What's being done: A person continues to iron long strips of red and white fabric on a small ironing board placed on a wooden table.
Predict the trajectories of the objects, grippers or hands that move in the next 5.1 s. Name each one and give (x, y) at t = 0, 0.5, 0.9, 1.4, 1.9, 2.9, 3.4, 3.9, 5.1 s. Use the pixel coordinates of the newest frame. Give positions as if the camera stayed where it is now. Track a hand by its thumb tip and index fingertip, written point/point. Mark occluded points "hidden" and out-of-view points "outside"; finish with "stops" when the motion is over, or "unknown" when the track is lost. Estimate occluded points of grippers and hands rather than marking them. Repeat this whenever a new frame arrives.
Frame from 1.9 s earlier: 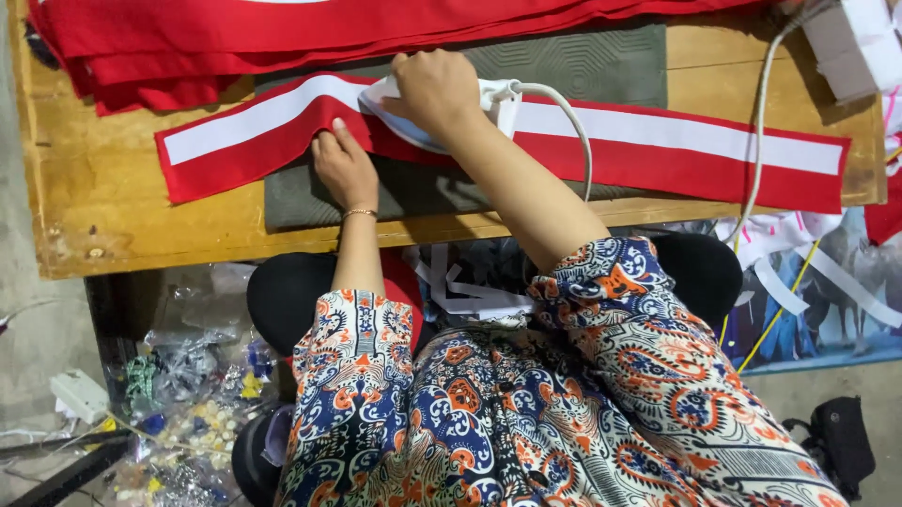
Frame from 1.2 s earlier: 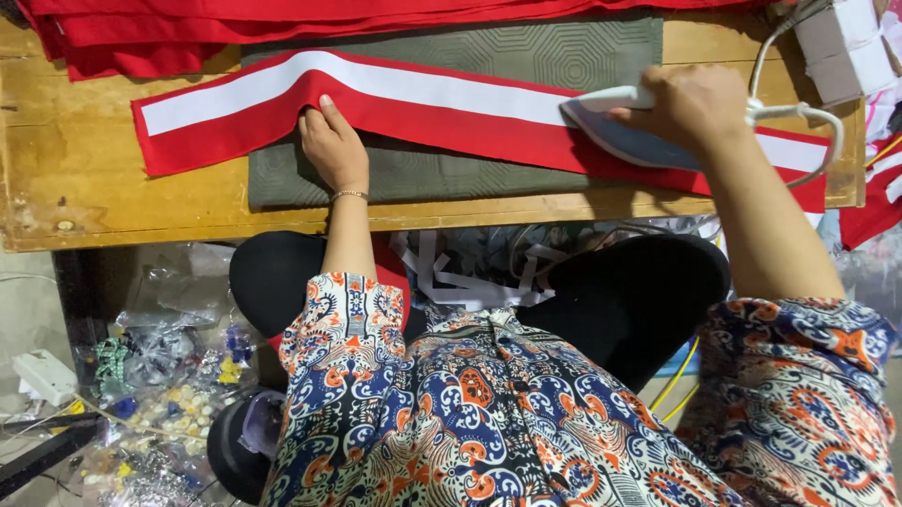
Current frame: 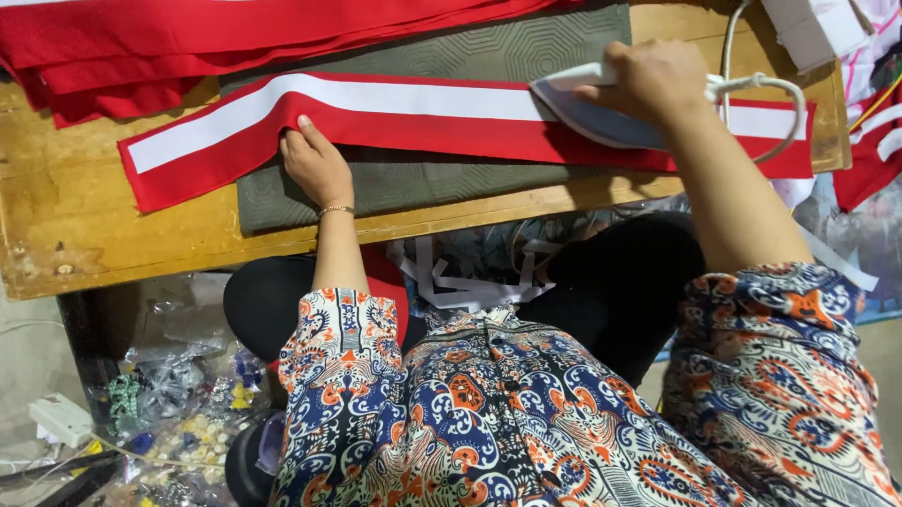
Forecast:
blue and white electric iron: (620, 111) (546, 102) (704, 7) (748, 16) outside stops
red fabric strip with white stripe: (465, 118) (461, 121) (475, 119) (475, 122) (468, 108) outside outside outside hidden
left hand: (300, 121)/(311, 134) (304, 120)/(315, 139) (304, 118)/(314, 130) (266, 130)/(272, 119) (271, 97)/(285, 74) outside outside (56, 39)/outside unknown
right hand: (575, 94)/(627, 72) (491, 86)/(531, 60) (692, 1)/outside (712, 46)/(750, 15) (539, 121)/(535, 133) outside outside outside (403, 182)/(382, 158)

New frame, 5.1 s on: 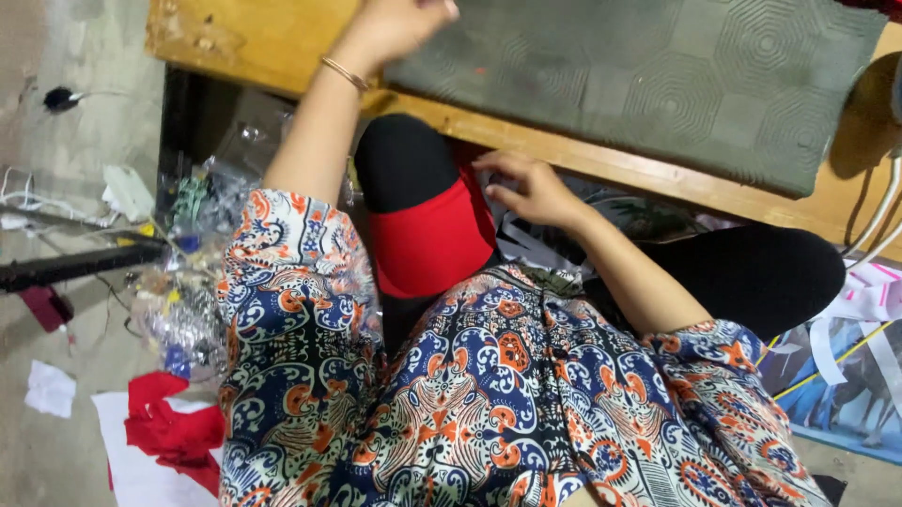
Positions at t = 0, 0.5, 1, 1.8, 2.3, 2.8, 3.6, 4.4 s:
plain red fabric strip: (431, 239) (440, 204) (481, 60) (471, 53) (484, 89) (396, 15) (462, 122) (418, 63)
right hand: (489, 191)/(478, 166) (497, 168)/(503, 164) unknown

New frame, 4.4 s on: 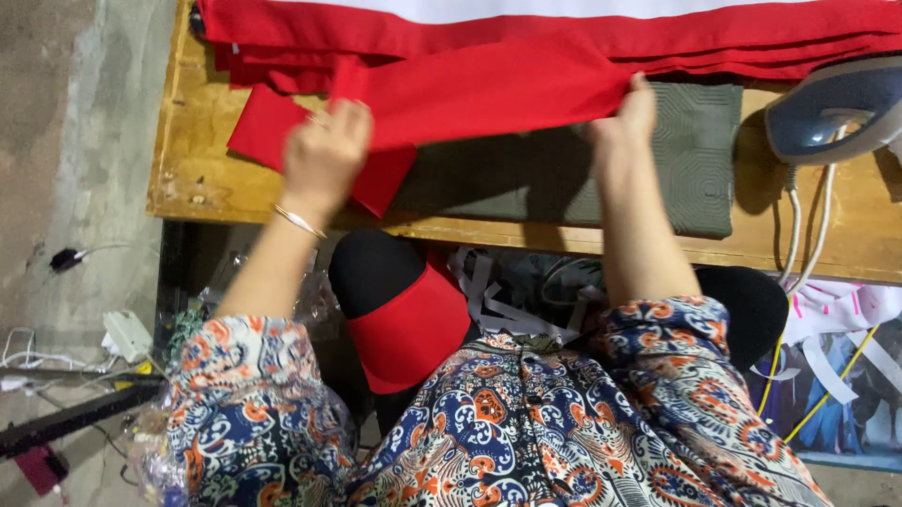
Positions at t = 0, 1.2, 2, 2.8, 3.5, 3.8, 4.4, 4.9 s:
plain red fabric strip: (423, 101) (402, 29) (451, 127) (464, 84) (467, 96) stops
right hand: (634, 69)/(620, 61) (665, 94)/(681, 49) (662, 163)/(679, 140) (641, 142)/(659, 113) (617, 149)/(643, 121) (606, 136)/(624, 106) (677, 47)/(670, 63) (689, 100)/(683, 112)

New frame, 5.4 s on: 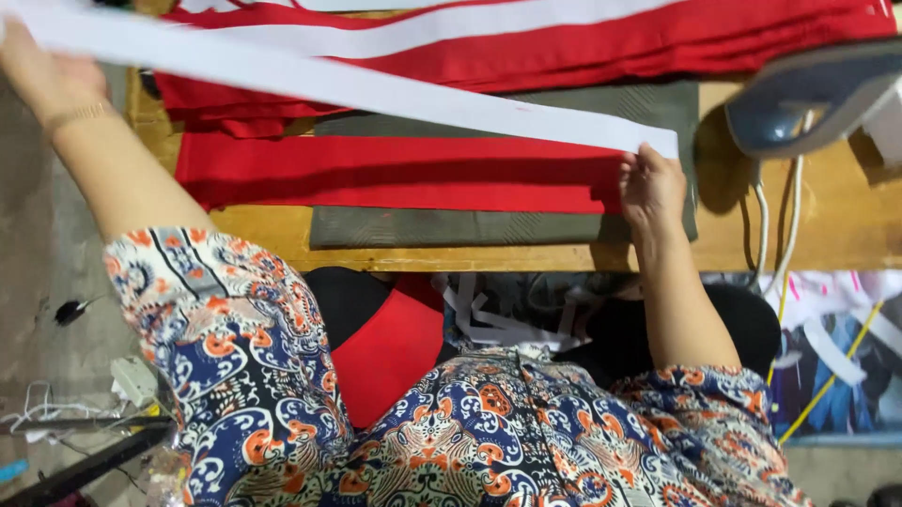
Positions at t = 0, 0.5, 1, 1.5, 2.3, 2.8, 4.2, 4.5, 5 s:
blue and white electric iron: (810, 101) (810, 101) (810, 101) (810, 101) (810, 101) (810, 101) (810, 101) (810, 101) (712, 5)
long white fabric strip: (331, 82) (333, 143) (330, 140) (350, 138) (333, 139) (316, 133) (319, 132) (321, 138) (311, 135)
right hand: (637, 145)/(646, 153) (613, 138)/(624, 138) (616, 128)/(627, 121) (642, 115)/(646, 114) (610, 145)/(616, 139) (615, 143)/(619, 138) (616, 142)/(620, 138) (627, 135)/(643, 135) (726, 43)/(758, 28)

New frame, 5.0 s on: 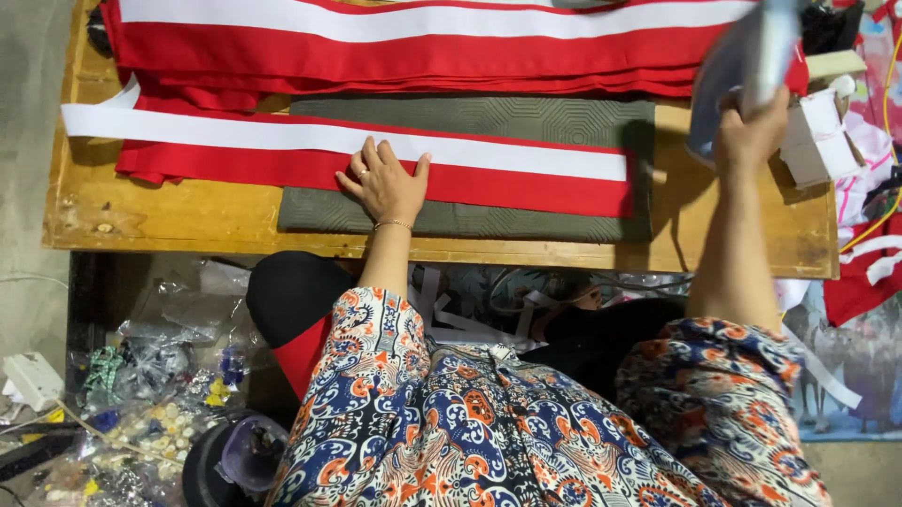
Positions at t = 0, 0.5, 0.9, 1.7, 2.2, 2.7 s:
blue and white electric iron: (740, 77) (511, 164) (585, 171) (490, 152) (666, 179) (616, 167)
left hand: (427, 154)/(387, 146) (408, 154)/(381, 145) (395, 150)/(350, 131) (377, 152)/(347, 137) (401, 147)/(347, 134) (404, 146)/(349, 133)
right hand: (723, 107)/(750, 99) (474, 157)/(513, 142) (542, 163)/(584, 151) (438, 143)/(474, 131) (624, 165)/(674, 152) (617, 178)/(606, 119)

